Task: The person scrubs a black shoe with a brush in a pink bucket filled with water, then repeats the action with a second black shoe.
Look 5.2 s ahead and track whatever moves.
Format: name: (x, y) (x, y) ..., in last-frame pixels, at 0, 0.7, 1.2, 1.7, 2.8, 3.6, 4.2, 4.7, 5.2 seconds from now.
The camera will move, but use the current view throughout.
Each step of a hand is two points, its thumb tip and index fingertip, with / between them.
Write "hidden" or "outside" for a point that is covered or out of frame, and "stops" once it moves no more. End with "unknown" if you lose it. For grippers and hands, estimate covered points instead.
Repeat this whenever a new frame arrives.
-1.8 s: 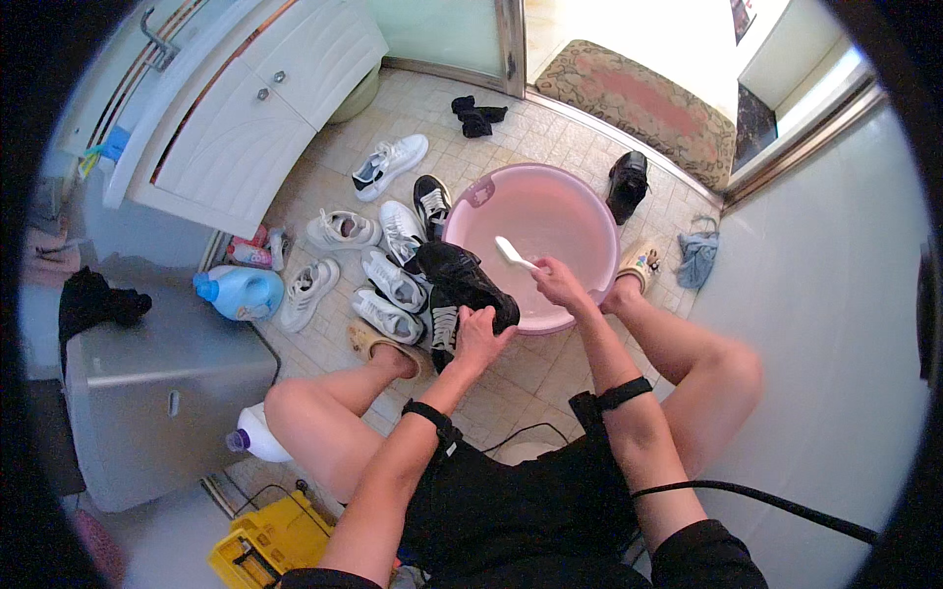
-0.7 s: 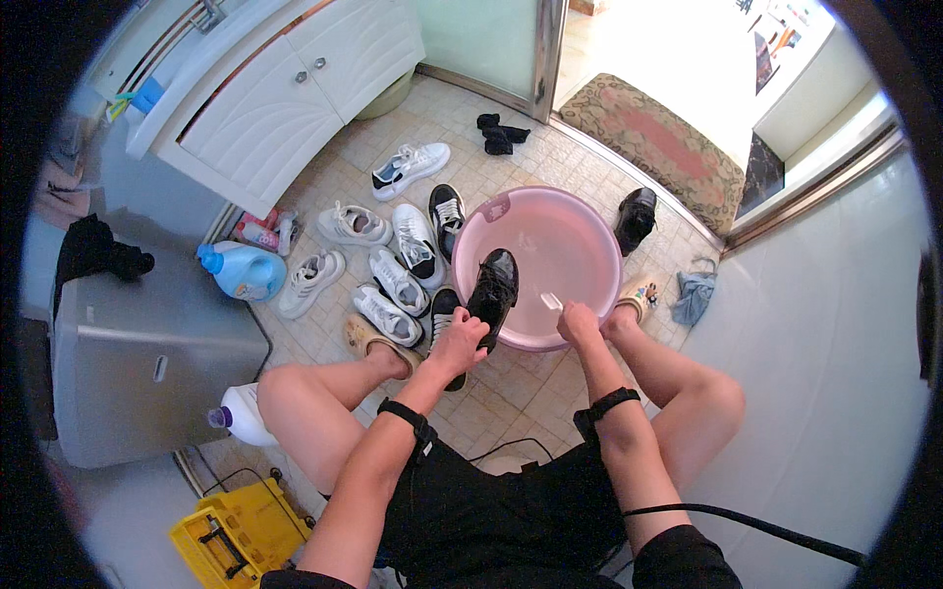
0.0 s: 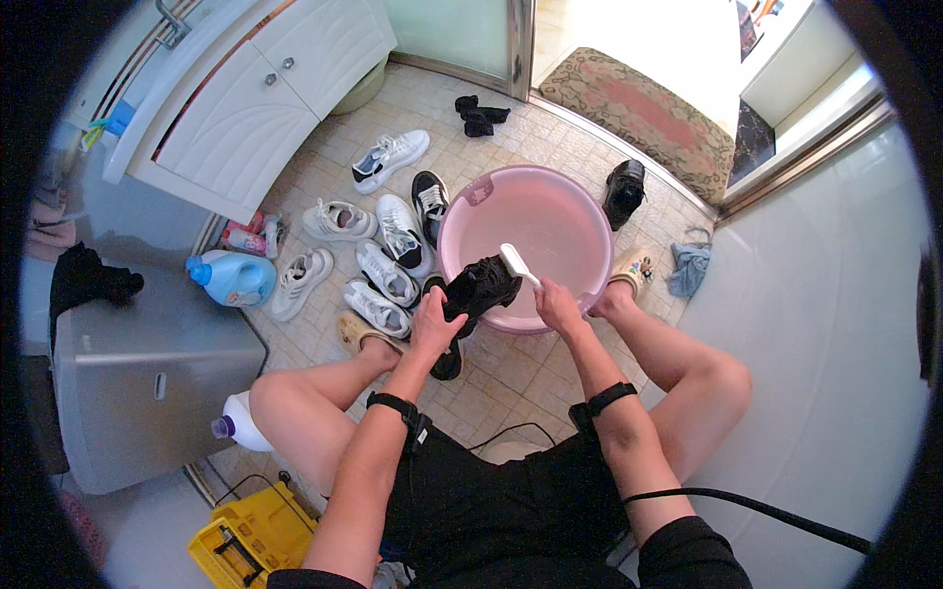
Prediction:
black sneaker: (480, 289) (470, 287) (469, 287) (473, 288) (497, 294) (499, 295) (507, 300) (504, 300) (499, 303)
white scrub brush: (522, 268) (521, 280) (518, 279) (491, 277) (548, 267) (529, 264) (530, 269) (516, 273) (500, 276)
left hand: (463, 317)/(442, 302) (456, 294)/(426, 280) (456, 294)/(432, 282) (462, 303)/(437, 291) (473, 332)/(467, 292) (473, 334)/(473, 293) (479, 333)/(488, 294) stops
right hand: (536, 288)/(539, 286) (535, 301)/(540, 297) (530, 302)/(535, 297) (508, 300)/(509, 296) (558, 283)/(564, 280) (545, 274)/(554, 278) (542, 283)/(549, 286) (535, 284)/(541, 288) (524, 286)/(527, 284)

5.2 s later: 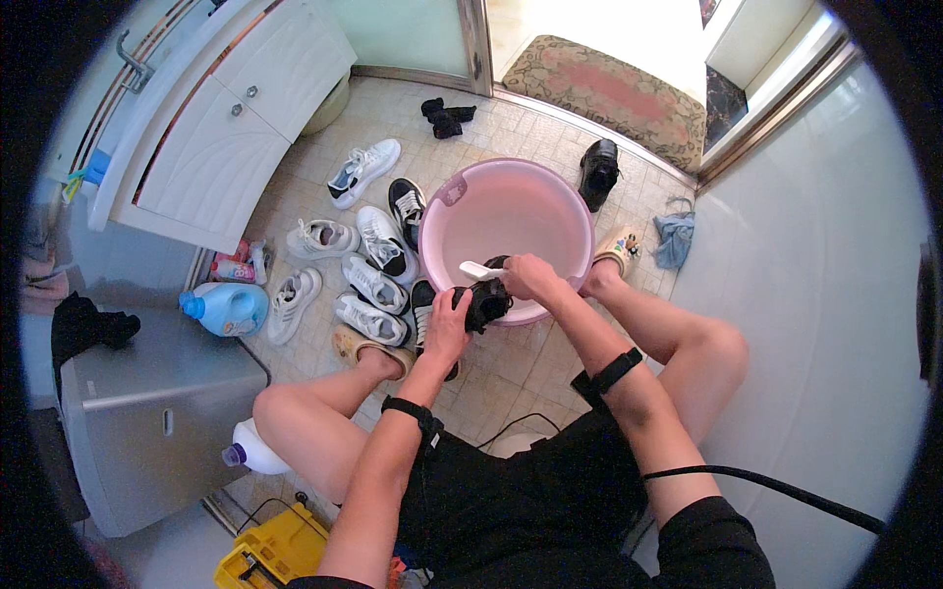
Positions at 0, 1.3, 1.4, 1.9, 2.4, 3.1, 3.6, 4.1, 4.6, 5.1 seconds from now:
black sneaker: (486, 299) (480, 301) (488, 297) (485, 290) (471, 284) (477, 293) (467, 296) (466, 296) (473, 304) (473, 308)
white scrub brush: (485, 272) (468, 284) (490, 274) (553, 259) (545, 270) (480, 262) (468, 255) (469, 243) (468, 263) (455, 267)
left hand: (465, 330)/(470, 291) (466, 326)/(454, 294) (470, 324)/(460, 293) (468, 326)/(453, 294) (470, 324)/(439, 297) (494, 328)/(456, 317) (482, 331)/(448, 321) (482, 333)/(445, 323) (453, 288)/(451, 304) (455, 301)/(445, 286)
right hand: (510, 279)/(512, 277) (498, 285)/(501, 286) (518, 279)/(519, 279) (564, 268)/(567, 271) (556, 283)/(558, 282) (473, 305)/(492, 291) (475, 290)/(490, 279) (470, 300)/(490, 276) (481, 298)/(489, 285) (469, 293)/(479, 290)

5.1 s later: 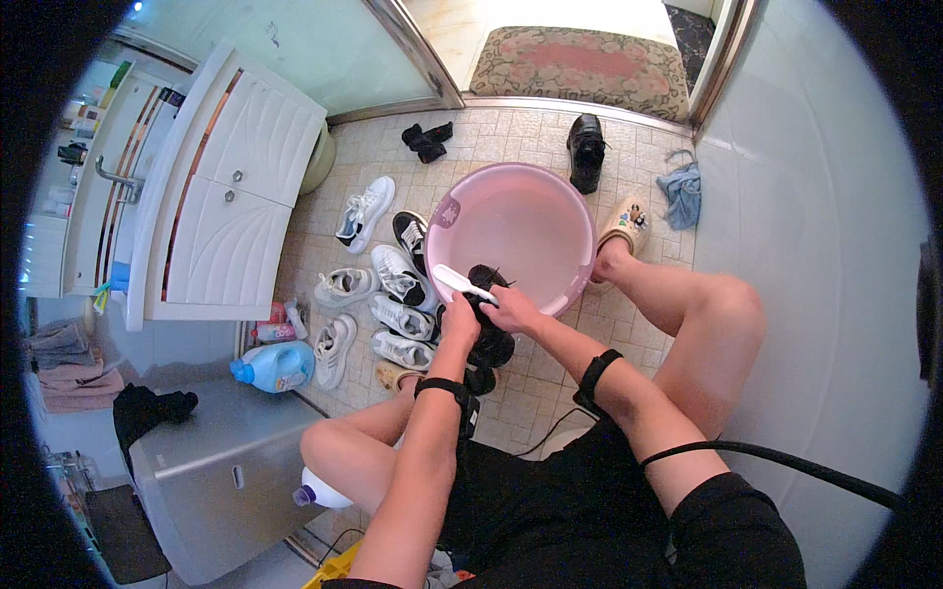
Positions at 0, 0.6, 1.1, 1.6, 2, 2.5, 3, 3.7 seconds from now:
black sneaker: (491, 318) (488, 318) (469, 299) (456, 310) (458, 315) (452, 305) (434, 303) (428, 304)
white scrub brush: (463, 284) (466, 279) (453, 247) (464, 243) (533, 260) (531, 265) (500, 261) (486, 281)
left hand: (473, 315)/(461, 303) (471, 305)/(460, 312) (439, 308)/(483, 302) (432, 308)/(467, 298) (435, 313)/(472, 304) (446, 311)/(467, 293) (438, 314)/(447, 289) (428, 317)/(440, 290)
right hand: (481, 306)/(493, 300) (484, 305)/(497, 298) (473, 279)/(476, 272) (485, 267)/(493, 278) (550, 272)/(552, 271) (543, 267)/(551, 264) (532, 246)/(533, 244) (505, 272)/(511, 272)

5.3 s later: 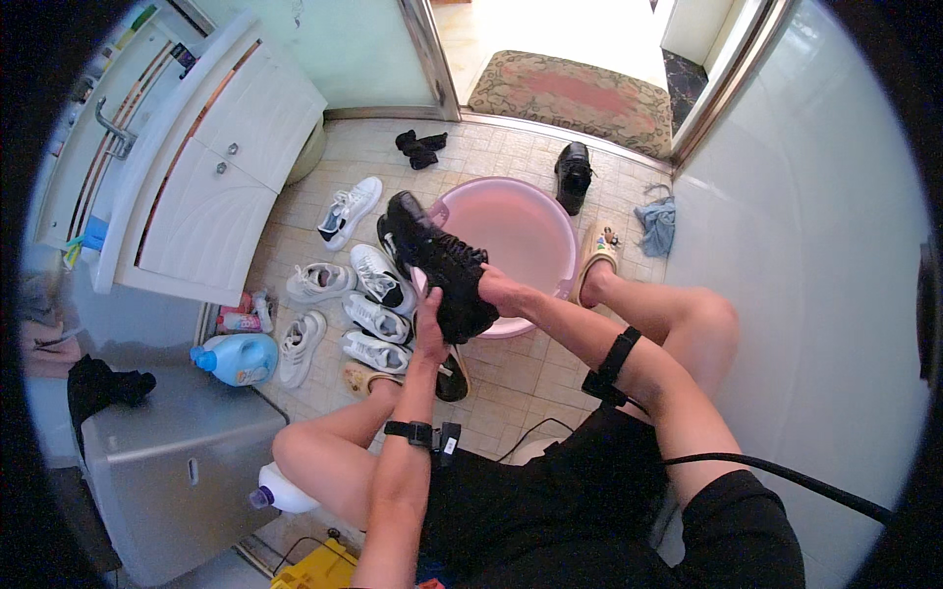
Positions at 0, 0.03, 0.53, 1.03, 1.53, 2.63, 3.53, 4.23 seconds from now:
black sneaker: (443, 265) (450, 260) (463, 248) (463, 260) (438, 265) (433, 257) (465, 265) (474, 258)
white scrub brush: hidden hidden hidden hidden (471, 268) (489, 275) (492, 258) hidden
left hand: (427, 289)/(444, 276) (433, 286)/(449, 273) (458, 280)/(461, 269) (449, 277)/(464, 270) (433, 286)/(455, 279) (422, 271)/(451, 262) (448, 281)/(473, 271) (458, 278)/(467, 269)
right hand: (458, 278)/(442, 278) (461, 274)/(444, 275) (470, 258)/(460, 263) (483, 267)/(473, 275) (472, 271)/(496, 292) (502, 272)/(507, 278) (506, 265)/(510, 266) (511, 255)/(514, 253)

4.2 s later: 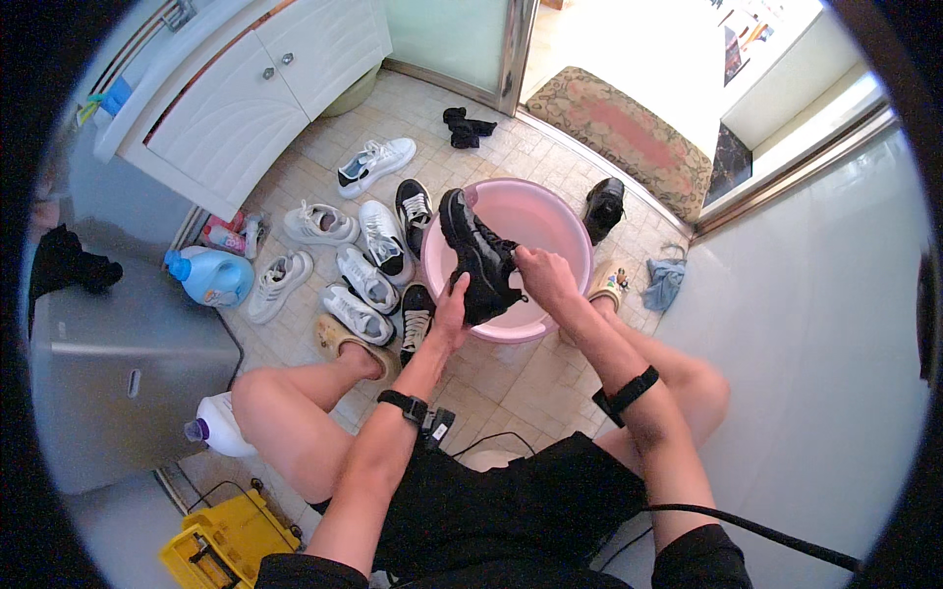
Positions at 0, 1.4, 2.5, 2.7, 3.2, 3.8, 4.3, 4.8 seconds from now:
black sneaker: (480, 258) (476, 226) (466, 230) (469, 235) (472, 234) (457, 234) (435, 226) (456, 220)
white scrub brush: hidden hidden hidden hidden hidden (484, 254) (484, 276) (494, 254)
left hand: (459, 273)/(468, 266) (450, 246)/(480, 244) (444, 249)/(464, 246) (450, 255)/(472, 252) (452, 257)/(468, 251) (437, 253)/(471, 256) (419, 248)/(444, 245) (431, 244)/(458, 242)
right hand: (520, 266)/(522, 266) (501, 232)/(497, 244) (495, 255)/(501, 274) (498, 246)/(505, 270) (501, 245)/(495, 260) (495, 262)/(507, 292) (496, 282)/(514, 306) (505, 254)/(512, 282)

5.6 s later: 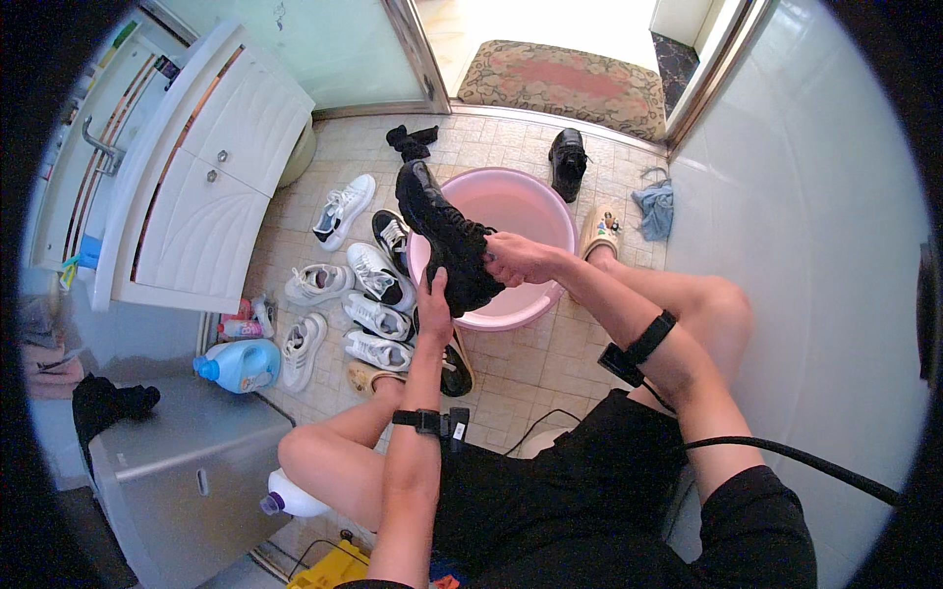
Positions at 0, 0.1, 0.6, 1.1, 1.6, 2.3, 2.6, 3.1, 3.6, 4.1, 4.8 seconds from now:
black sneaker: (448, 239) (448, 238) (427, 245) (432, 243) (442, 246) (445, 242) (416, 244) (429, 243) (412, 236) (426, 239) (425, 251)
white scrub brush: (466, 261) (466, 262) (466, 267) (472, 260) (484, 252) (477, 268) (475, 275) (465, 263) (465, 268) (478, 277) (468, 273)
left hand: (440, 270)/(441, 256) (439, 268)/(441, 255) (418, 270)/(429, 259) (422, 271)/(434, 260) (426, 274)/(442, 263) (437, 274)/(435, 260) (415, 272)/(421, 258) (419, 274)/(448, 262) (407, 268)/(415, 255) (416, 272)/(417, 259) (416, 278)/(437, 266)
right hand: (479, 240)/(490, 261) (480, 244)/(494, 268) (485, 269)/(505, 285) (482, 266)/(504, 285) (482, 253)/(500, 267) (490, 249)/(506, 255) (492, 278)/(512, 290) (480, 264)/(500, 284) (487, 273)/(511, 291) (497, 280)/(515, 280) (486, 275)/(505, 293)

